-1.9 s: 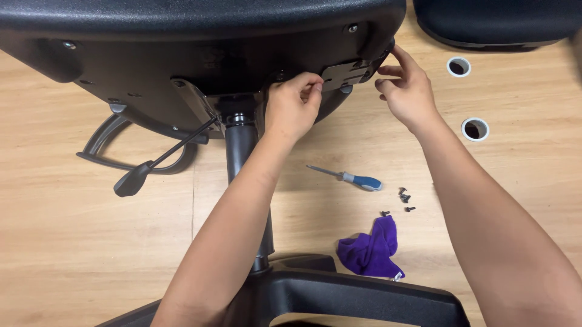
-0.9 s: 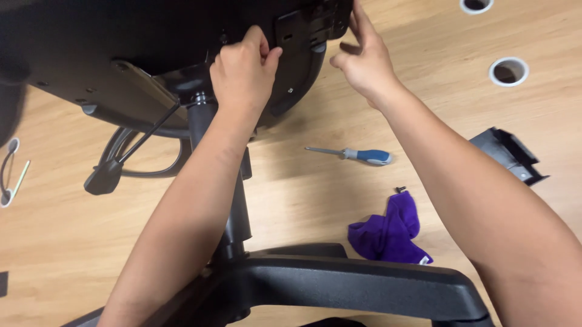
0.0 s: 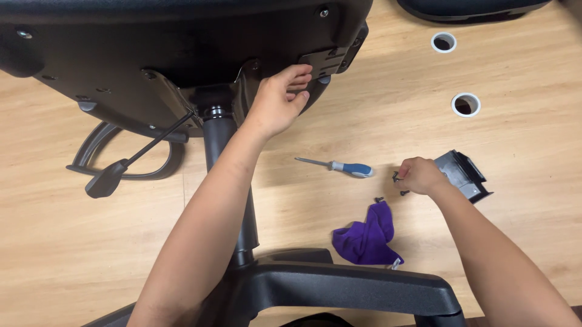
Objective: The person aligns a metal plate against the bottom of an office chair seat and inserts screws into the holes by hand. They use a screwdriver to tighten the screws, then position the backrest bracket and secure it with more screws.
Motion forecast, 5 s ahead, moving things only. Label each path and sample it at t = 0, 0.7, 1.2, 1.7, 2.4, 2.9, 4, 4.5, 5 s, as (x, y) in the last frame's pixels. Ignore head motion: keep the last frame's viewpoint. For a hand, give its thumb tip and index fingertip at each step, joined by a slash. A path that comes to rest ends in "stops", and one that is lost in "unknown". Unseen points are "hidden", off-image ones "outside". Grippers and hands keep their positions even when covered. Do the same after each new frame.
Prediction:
small black screw: (397, 174) (363, 128) (328, 79) (325, 79) (323, 78) hidden (330, 76) (323, 71) (323, 71)
left hand: (306, 94)/(311, 67) (306, 97)/(316, 66) (303, 97)/(314, 66) (301, 101)/(315, 70) (300, 103)/(313, 70) (304, 102)/(314, 72) (301, 95)/(312, 70) (280, 68)/(289, 48) (295, 80)/(300, 44)
right hand: (397, 187)/(402, 179) (350, 85)/(344, 90) (336, 77)/(333, 80) (330, 83)/(335, 80) (324, 82)/(332, 83) (330, 78)/(320, 91) (338, 80)/(325, 91) (359, 58)/(358, 30) (350, 45)/(348, 22)

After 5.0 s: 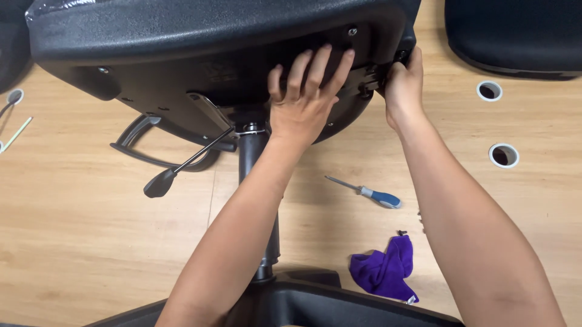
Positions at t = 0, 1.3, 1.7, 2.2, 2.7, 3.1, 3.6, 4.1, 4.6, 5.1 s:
black office chair: (249, 105) (253, 104) (249, 104) (258, 92) (255, 92) (259, 94) (259, 95) (256, 95) stops
slotted black metal plate: (363, 78) (365, 71) (369, 65) stops
small black screw: (365, 90) (403, 58) (401, 85) (391, 78) (381, 72) (388, 82) (395, 72) (390, 67) (366, 80) (358, 83)
left hand: (333, 96)/(346, 64) (329, 86)/(341, 63) (326, 86)/(341, 53) (338, 70)/(364, 45) (343, 78)/(365, 49) (337, 72)/(361, 50) (345, 73)/(361, 52) (341, 81)/(356, 42) (339, 86)/(357, 49) (340, 73)/(349, 56)
right hand: (392, 67)/(392, 45) (411, 53)/(405, 56) (395, 77)/(402, 74) (389, 62)/(388, 66) (376, 66)/(375, 73) (380, 82)/(384, 77) (406, 69)/(391, 70) (388, 63)/(385, 66) (358, 83)/(364, 78) (360, 86)/(364, 78)

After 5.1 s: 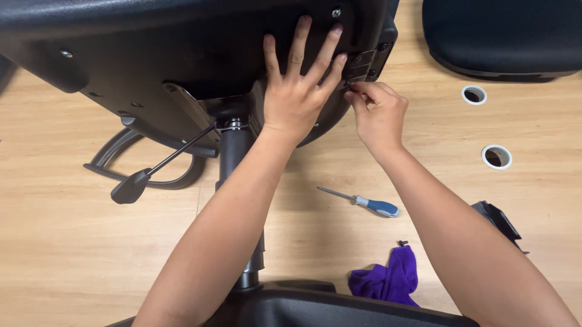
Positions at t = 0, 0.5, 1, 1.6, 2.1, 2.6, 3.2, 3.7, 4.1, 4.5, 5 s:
right hand: (349, 93)/(352, 85) (346, 91)/(354, 89) (348, 92)/(352, 97) (344, 94)/(352, 100) (343, 96)/(351, 101) (355, 92)/(354, 99) (344, 99)/(357, 93) (355, 92)/(356, 98) (347, 95)/(352, 103) stops

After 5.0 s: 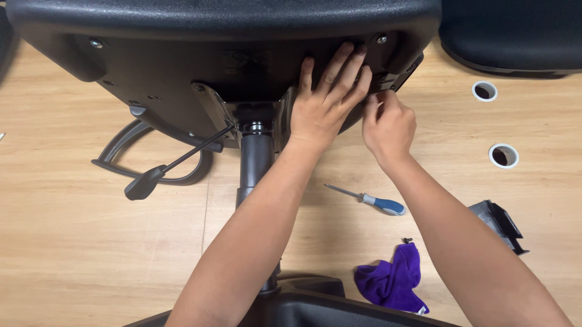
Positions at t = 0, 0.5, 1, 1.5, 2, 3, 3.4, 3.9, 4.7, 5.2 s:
slotted black metal plate: (383, 82) (383, 82) (383, 82) (383, 82) (385, 81) (372, 82) stops
small black screw: hidden hidden (425, 215) hidden hidden (353, 103) (347, 97) stops
left hand: (353, 85)/(363, 68) (354, 86)/(363, 69) (349, 87)/(365, 71) (340, 97)/(348, 78) (341, 99)/(347, 70) (339, 94)/(349, 78) stops
right hand: (373, 96)/(375, 100) (378, 95)/(377, 104) (394, 136)/(401, 134) (426, 205)/(426, 202) (438, 206)/(436, 198) (351, 107)/(357, 102) (349, 100)/(352, 98) (348, 95)/(351, 94) (349, 91)/(352, 101) (345, 97)/(354, 97)

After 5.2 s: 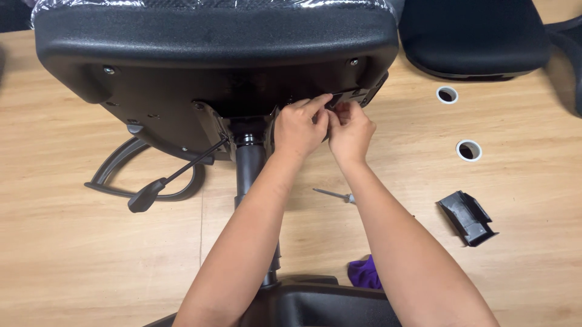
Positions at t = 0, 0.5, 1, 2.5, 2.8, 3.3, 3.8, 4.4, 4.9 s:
right hand: (329, 109)/(337, 108) (328, 105)/(332, 111) (330, 101)/(337, 111) (335, 111)/(338, 108) (333, 108)/(337, 113) (334, 106)/(335, 112) (333, 109)/(333, 117) (330, 106)/(329, 114) (336, 104)/(326, 113)

